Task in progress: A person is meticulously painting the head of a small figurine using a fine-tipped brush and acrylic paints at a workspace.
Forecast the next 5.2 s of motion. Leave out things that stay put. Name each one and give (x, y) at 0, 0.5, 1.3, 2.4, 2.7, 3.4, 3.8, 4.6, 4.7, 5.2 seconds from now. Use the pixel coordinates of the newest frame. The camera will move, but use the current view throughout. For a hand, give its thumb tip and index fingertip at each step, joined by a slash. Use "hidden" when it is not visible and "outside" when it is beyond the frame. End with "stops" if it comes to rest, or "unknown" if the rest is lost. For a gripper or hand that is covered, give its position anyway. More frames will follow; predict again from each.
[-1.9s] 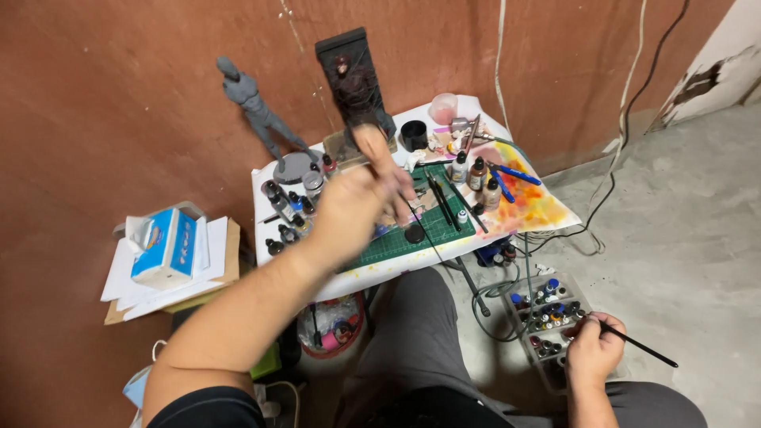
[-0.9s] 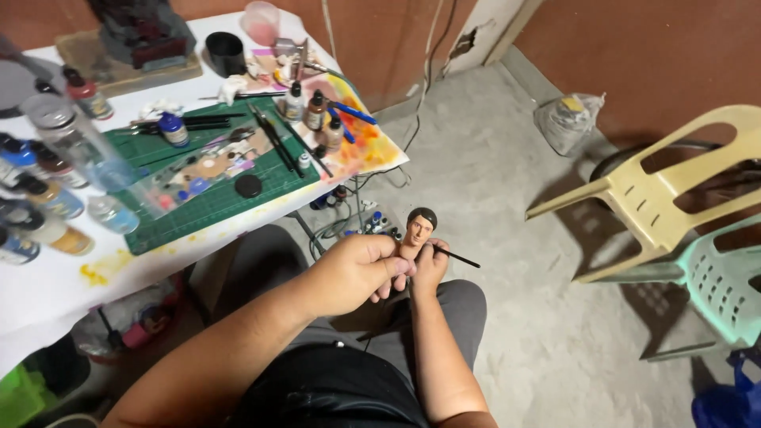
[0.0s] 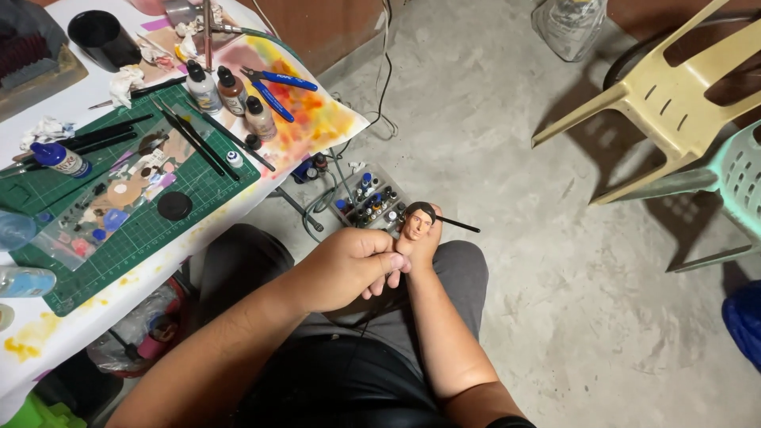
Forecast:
figurine head on a stick: (416, 224) (418, 222) (419, 222) (417, 222) (417, 222) (416, 222) (415, 223) (225, 124) outside outside
left hand: (401, 257)/(397, 277) (398, 258)/(393, 275) (400, 256)/(396, 276) (401, 257)/(395, 279) (396, 259)/(392, 280) (400, 258)/(396, 278) (399, 259)/(393, 279) (241, 182)/(246, 203) (69, 105)/(97, 98) outside
right hand: (417, 217)/(420, 207) (416, 216)/(419, 207) (416, 216)/(419, 207) (406, 212)/(417, 205) (396, 211)/(425, 208) (405, 212)/(415, 208) (405, 213)/(415, 208) (417, 209)/(418, 208) (417, 214)/(419, 211) (412, 215)/(414, 211)

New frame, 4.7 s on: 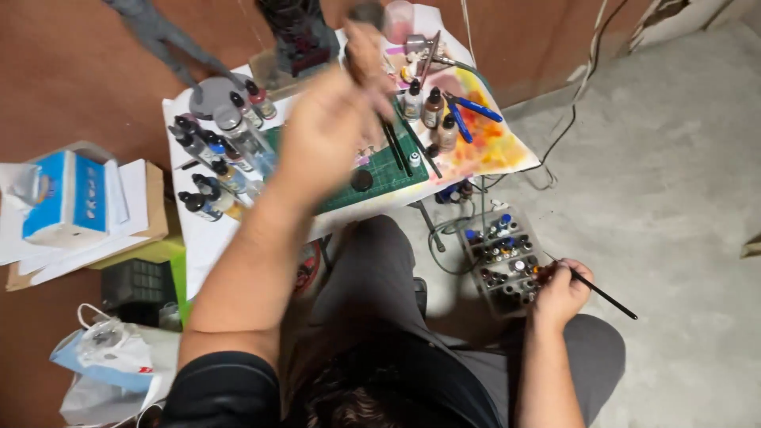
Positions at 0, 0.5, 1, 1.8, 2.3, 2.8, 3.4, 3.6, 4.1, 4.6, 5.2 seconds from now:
figurine head on a stick: (365, 30) outside outside outside outside hidden hidden hidden (204, 3) stops
black fine-tipped paintbrush: (597, 290) (590, 289) (587, 282) (586, 282) (589, 282) (574, 276) (499, 252) (469, 206) (498, 217) (452, 222) (443, 229)
small paint-stained tissue wad: (364, 88) (364, 88) (364, 88) (364, 88) (364, 88) (364, 88) (364, 88) (364, 88) (380, 122) (404, 175) (404, 190)
left hand: (375, 90)/(388, 89) outside (224, 16)/(232, 15) (237, 29)/(240, 24) outside/(220, 1) (236, 19)/(235, 5) (345, 244)/(353, 240) (360, 120)/(365, 113) (359, 74)/(359, 72) (394, 180)/(406, 162) (407, 202)/(412, 177)
right hand: (563, 268)/(566, 266) (557, 267)/(561, 264) (552, 264)/(555, 261) (552, 262)/(553, 259) (557, 259)/(561, 262) (563, 255)/(560, 251) (513, 245)/(514, 238) (499, 214)/(501, 204) (524, 226)/(521, 213) (486, 232)/(483, 218) (478, 236)/(473, 225)

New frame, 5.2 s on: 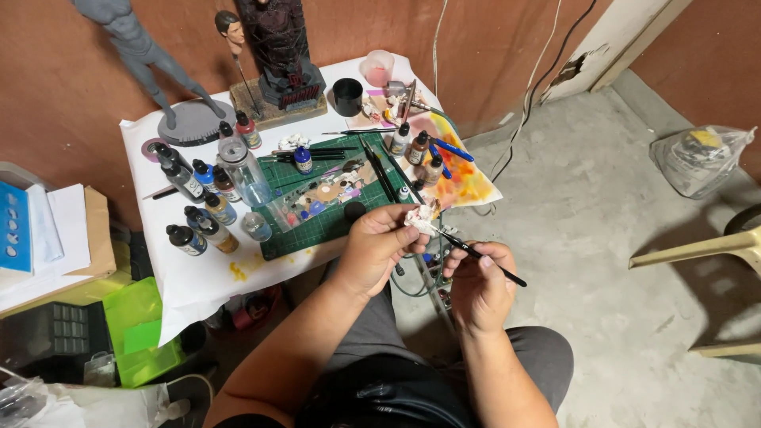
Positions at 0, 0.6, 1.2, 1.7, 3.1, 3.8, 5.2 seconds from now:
black fine-tipped paintbrush: (480, 256) (462, 265) (453, 273) (436, 208) (395, 176) stops
small paint-stained tissue wad: (420, 220) (410, 231) (409, 246) (370, 169) (355, 126) stops
small blue dropper bottle: (303, 158) (303, 158) (303, 158) (303, 158) (318, 153) (385, 230) (302, 286)
small white bottle cap: (404, 193) (404, 193) (404, 193) (404, 193) (414, 189) (403, 222) hidden
left hand: (417, 231)/(419, 208) (407, 231)/(401, 233) (404, 240)/(398, 244) (365, 170)/(359, 168) (327, 166)/(306, 140) (386, 239)/(386, 210) (304, 296)/(302, 274)
right hand: (483, 260)/(478, 251) (470, 276)/(474, 268) (459, 278)/(462, 276) (445, 223)/(447, 213) (414, 193)/(417, 183) (407, 227)/(405, 215) (279, 197)/(277, 193)

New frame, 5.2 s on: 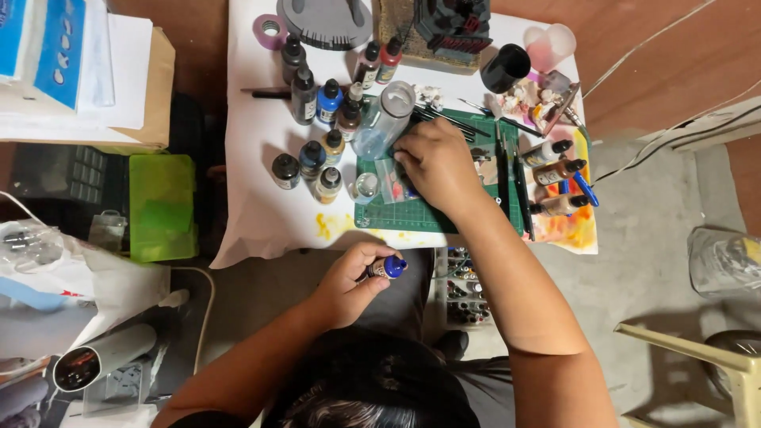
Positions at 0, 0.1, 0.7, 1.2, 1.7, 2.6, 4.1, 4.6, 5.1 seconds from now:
small blue dropper bottle: (386, 266) (384, 264) (409, 262) (426, 272) (427, 249) (462, 291) (487, 293) hidden hidden
small white bottle cap: hidden hidden (498, 204) (498, 204) (499, 208) (478, 292) hidden hidden hidden
left hand: (385, 279)/(390, 252) (383, 277)/(388, 250) (402, 273)/(408, 246) (415, 279)/(423, 253) (418, 257)/(425, 233) (458, 301)/(464, 278) (477, 296)/(485, 278) (456, 257)/(461, 246) (485, 255)/(471, 242)
right hand: (398, 155)/(399, 150) (394, 155)/(398, 152) (439, 246)/(436, 250) (455, 262)/(450, 266) (493, 212)/(494, 201) (480, 289)/(473, 297) (487, 298)/(484, 299) (508, 280)/(508, 282) (493, 275)/(493, 279)

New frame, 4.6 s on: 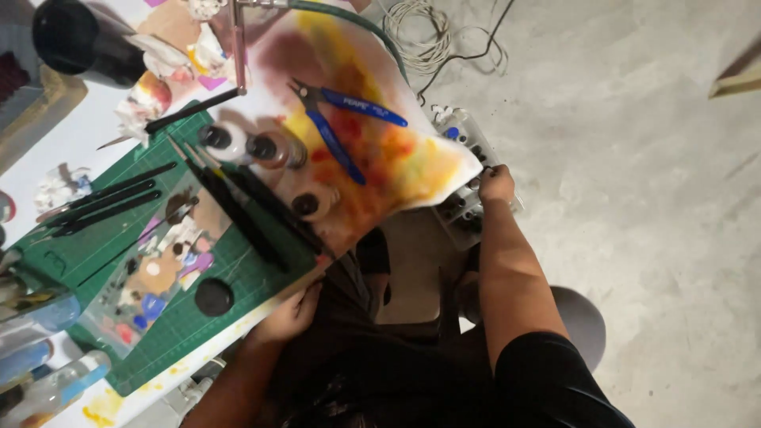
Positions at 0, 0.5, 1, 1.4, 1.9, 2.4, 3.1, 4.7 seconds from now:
left hand: (321, 282)/(321, 264) (332, 278)/(312, 268) (329, 286)/(328, 271) (311, 304)/(311, 290) (300, 325)/(309, 311) (286, 340)/(296, 328) (234, 371)/(240, 369) outside
right hand: (488, 170)/(493, 170) (476, 167)/(482, 169) (541, 135)/(534, 133) (547, 231)/(550, 223) (438, 297)/(449, 314) (364, 331)/(355, 328) (413, 321)/(412, 324) outside

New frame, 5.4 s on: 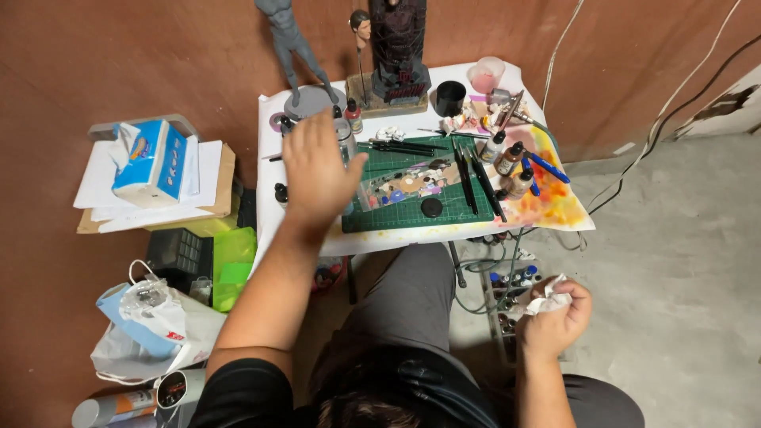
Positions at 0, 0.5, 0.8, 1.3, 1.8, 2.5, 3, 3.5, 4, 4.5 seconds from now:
clean white tissue: (548, 298) (537, 292) (535, 292) (594, 308) (587, 297) (586, 296) (599, 293) (544, 285) (484, 278) (462, 293)
tall clear bottle of pale blue liquid: (345, 143) (342, 147) (353, 123) (552, 283) (568, 291) (569, 292) (571, 295) (336, 236) (274, 205) (280, 206)
left hand: (366, 159)/(333, 117) (351, 153)/(325, 135) (365, 139)/(337, 112) (546, 302)/(576, 268) (562, 306)/(580, 279) (566, 305)/(577, 283) (562, 311)/(579, 274) (355, 244)/(335, 211) (291, 213)/(253, 189) (445, 299)/(454, 273)
right hand: (545, 288)/(554, 291) (542, 288)/(556, 284) (545, 287)/(552, 283) (610, 300)/(623, 303) (587, 311)/(602, 294) (586, 309)/(600, 294) (609, 309)/(613, 296) (555, 289)/(557, 278) (495, 279)/(496, 268) (472, 293)/(470, 281)

